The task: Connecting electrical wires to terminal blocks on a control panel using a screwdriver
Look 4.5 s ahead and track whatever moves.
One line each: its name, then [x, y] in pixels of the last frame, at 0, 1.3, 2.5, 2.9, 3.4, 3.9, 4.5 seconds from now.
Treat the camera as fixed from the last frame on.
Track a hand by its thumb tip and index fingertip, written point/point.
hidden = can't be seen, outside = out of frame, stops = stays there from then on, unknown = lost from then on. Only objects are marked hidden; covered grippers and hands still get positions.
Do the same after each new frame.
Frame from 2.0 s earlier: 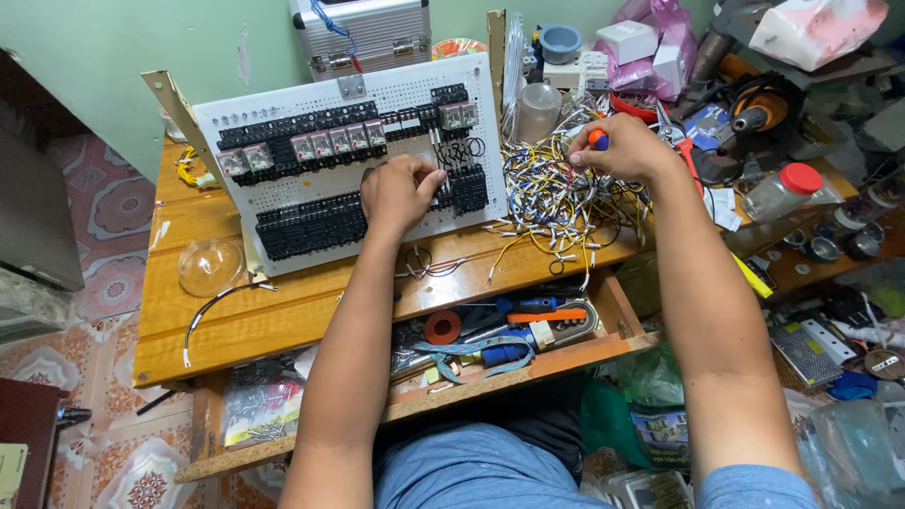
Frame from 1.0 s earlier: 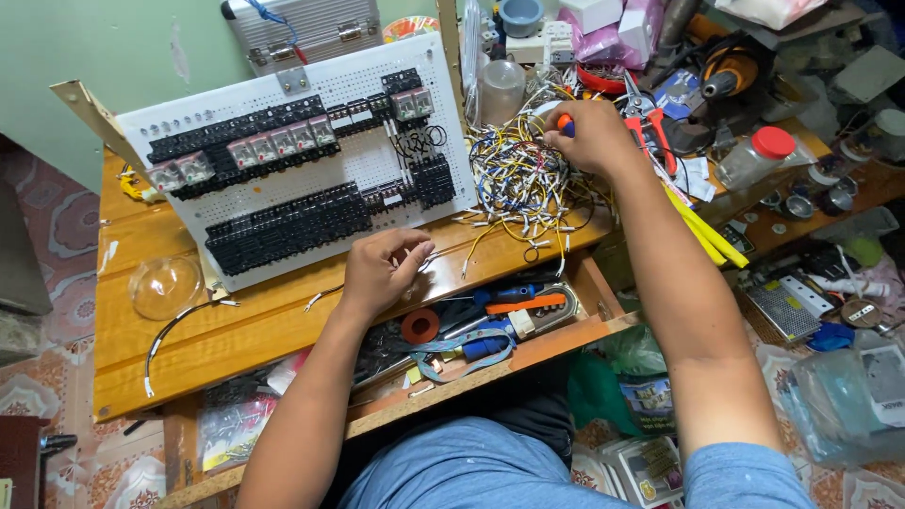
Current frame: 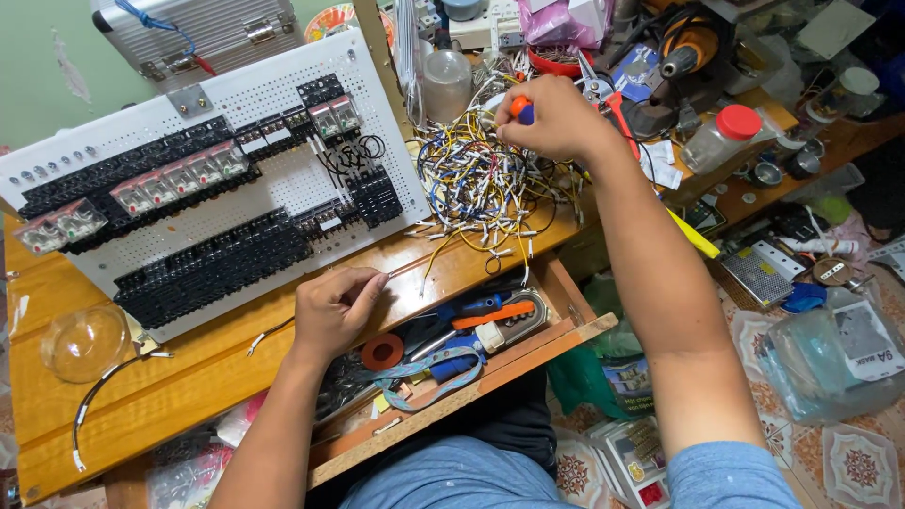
orange and blue screwdriver: [522, 110] [504, 119] [417, 217] [494, 192] [544, 191] [553, 252] [601, 184]
short black wire with white ends: hidden hidden [356, 240] [370, 248] [383, 255] [376, 262] [376, 262]
left hand: [384, 279]/[384, 279] [378, 277]/[378, 280] [345, 260]/[359, 255] [354, 261]/[358, 261] [358, 279]/[352, 280] [357, 278]/[347, 271] [350, 265]/[344, 271]
right hand: [503, 132]/[502, 132] [479, 128]/[474, 122] [371, 234]/[358, 223] [448, 204]/[440, 186] [518, 201]/[513, 190] [540, 272]/[550, 252] [560, 183]/[559, 178]

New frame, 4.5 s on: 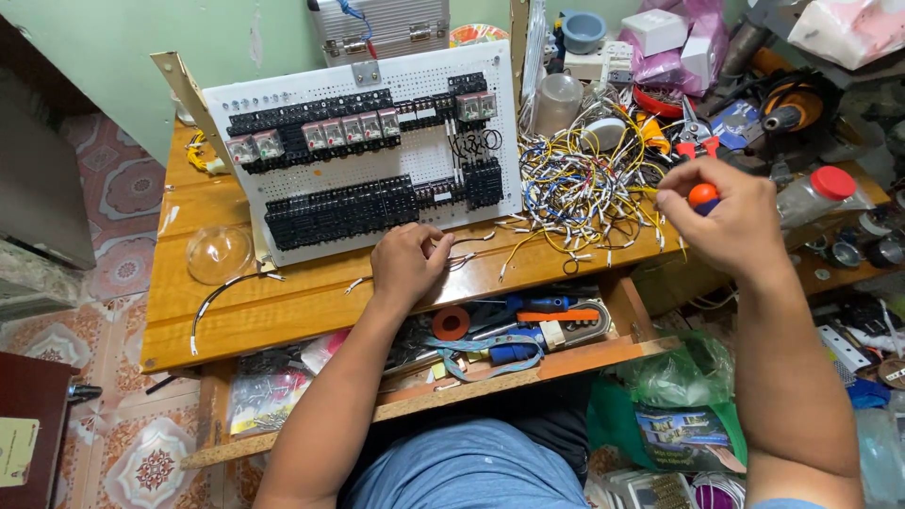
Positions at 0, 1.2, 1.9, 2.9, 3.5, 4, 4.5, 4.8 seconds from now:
orange and blue screwdriver: [704, 201] [548, 165] [506, 215] [504, 204] [497, 211] [490, 216] [490, 213] [513, 195]
short yellow wire: hidden [462, 182] [459, 220] [451, 223] [452, 222] [443, 206] [443, 206] [436, 176]
left hand: [449, 237]/[440, 242] [419, 220]/[452, 212] [460, 241]/[463, 222] [437, 216]/[448, 224] [439, 221]/[449, 222] [428, 212]/[431, 200] [433, 216]/[431, 209] [420, 184]/[416, 180]
right hand: [665, 194]/[664, 190] [503, 162]/[507, 154] [466, 227]/[466, 224] [462, 208]/[464, 191] [466, 207]/[462, 193] [457, 224]/[455, 220] [458, 218]/[458, 213] [477, 192]/[479, 185]

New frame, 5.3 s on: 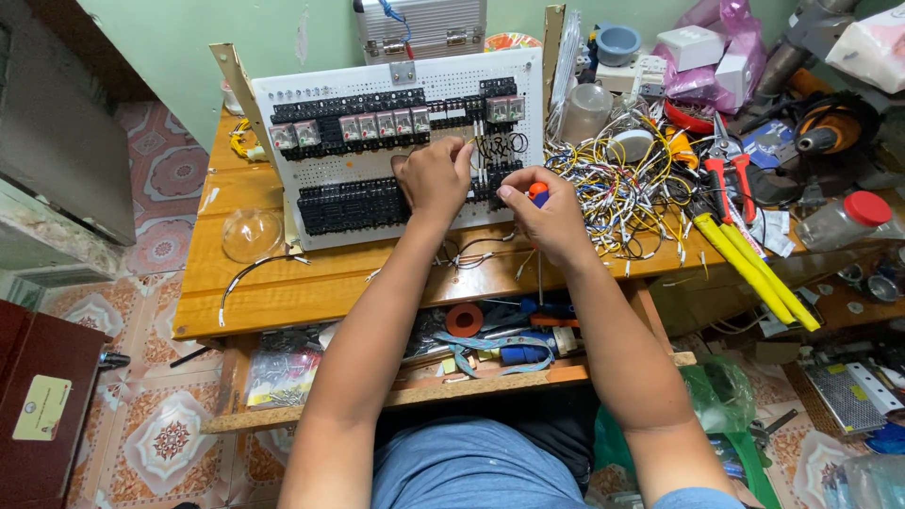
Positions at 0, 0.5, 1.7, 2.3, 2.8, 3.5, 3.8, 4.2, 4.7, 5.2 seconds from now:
orange and blue screwdriver: [539, 197] [535, 198] [574, 163] [529, 135] [523, 129] [511, 126] [502, 128] [498, 128] [499, 123] [505, 122]
right hand: [502, 192]/[505, 187] [500, 191]/[502, 185] [548, 160]/[564, 142] [516, 130]/[524, 136] [514, 121]/[517, 127] [504, 118]/[504, 131] [494, 123]/[499, 128] [474, 128]/[498, 117] [498, 124]/[490, 100] [491, 115]/[500, 103]

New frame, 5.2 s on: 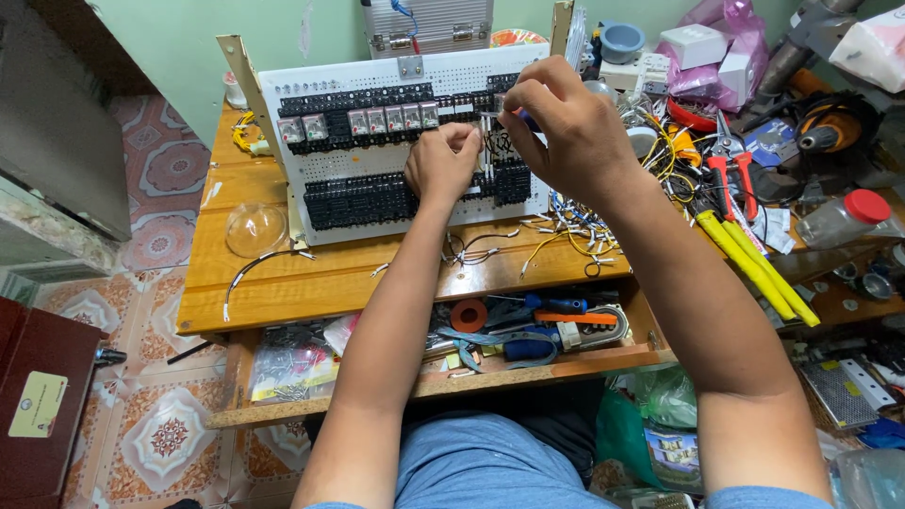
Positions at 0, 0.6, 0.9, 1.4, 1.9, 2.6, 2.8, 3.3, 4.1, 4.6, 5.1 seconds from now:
right hand: [504, 111]/[513, 99] [516, 118]/[511, 96] [508, 117]/[508, 97] [497, 122]/[513, 106] [515, 113]/[516, 102] [514, 113]/[517, 106] [513, 112]/[517, 107] [516, 113]/[519, 107] [497, 128]/[511, 111] [516, 124]/[513, 107] [503, 123]/[516, 118]

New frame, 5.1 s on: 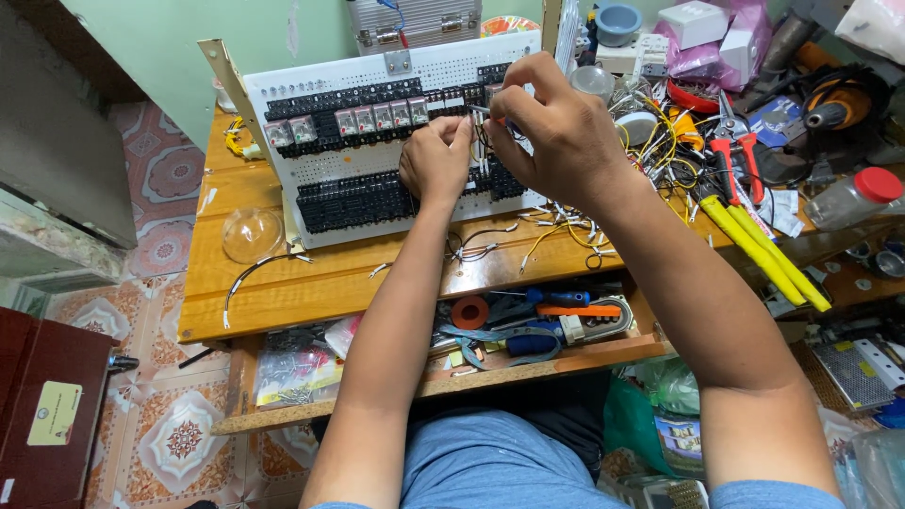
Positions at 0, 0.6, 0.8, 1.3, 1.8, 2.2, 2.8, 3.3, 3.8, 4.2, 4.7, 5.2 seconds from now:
orange and blue screwdriver: [506, 120] [504, 116] [500, 121] [496, 121] [506, 116] [502, 115] [502, 111] [503, 109] [502, 109] [499, 108] [500, 112] [533, 160]
left hand: [469, 115]/[468, 121] [469, 115]/[469, 127] [468, 115]/[468, 126] [469, 115]/[468, 125] [470, 114]/[469, 126] [471, 115]/[468, 126] [471, 115]/[468, 127] [471, 115]/[468, 128] [469, 116]/[469, 131] [470, 117]/[469, 128] [467, 135]/[474, 143] [464, 163]/[470, 149]
right hand: [490, 117]/[503, 111] [495, 115]/[501, 92] [486, 125]/[500, 96] [481, 122]/[491, 92] [483, 118]/[505, 82] [502, 124]/[502, 77] [482, 105]/[499, 85] [480, 108]/[504, 87] [486, 111]/[502, 71] [484, 106]/[501, 81] [488, 111]/[506, 97] [522, 157]/[534, 148]

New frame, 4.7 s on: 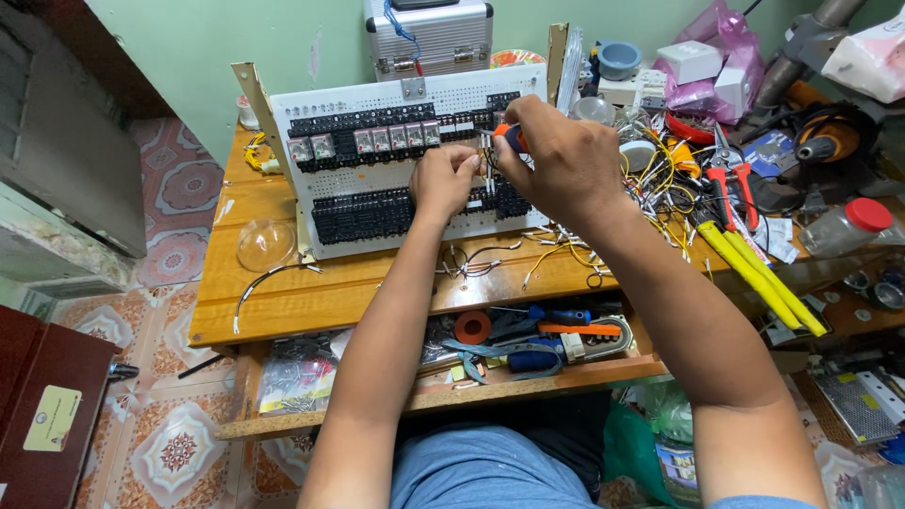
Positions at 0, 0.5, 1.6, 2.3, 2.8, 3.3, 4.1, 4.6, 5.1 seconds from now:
orange and blue screwdriver: [511, 136] [540, 181] [523, 228] [517, 223] [518, 220] [521, 222] [518, 216] stops
left hand: [477, 157]/[484, 165] [473, 183]/[479, 171] [476, 177]/[477, 160] [476, 174]/[475, 160] [478, 178]/[477, 163] stops
right hand: [499, 135]/[517, 123] [530, 178]/[542, 170] [518, 233]/[526, 226] [510, 234]/[524, 225] [527, 236]/[513, 231] [529, 236]/[523, 236] [519, 228]/[508, 228] stops

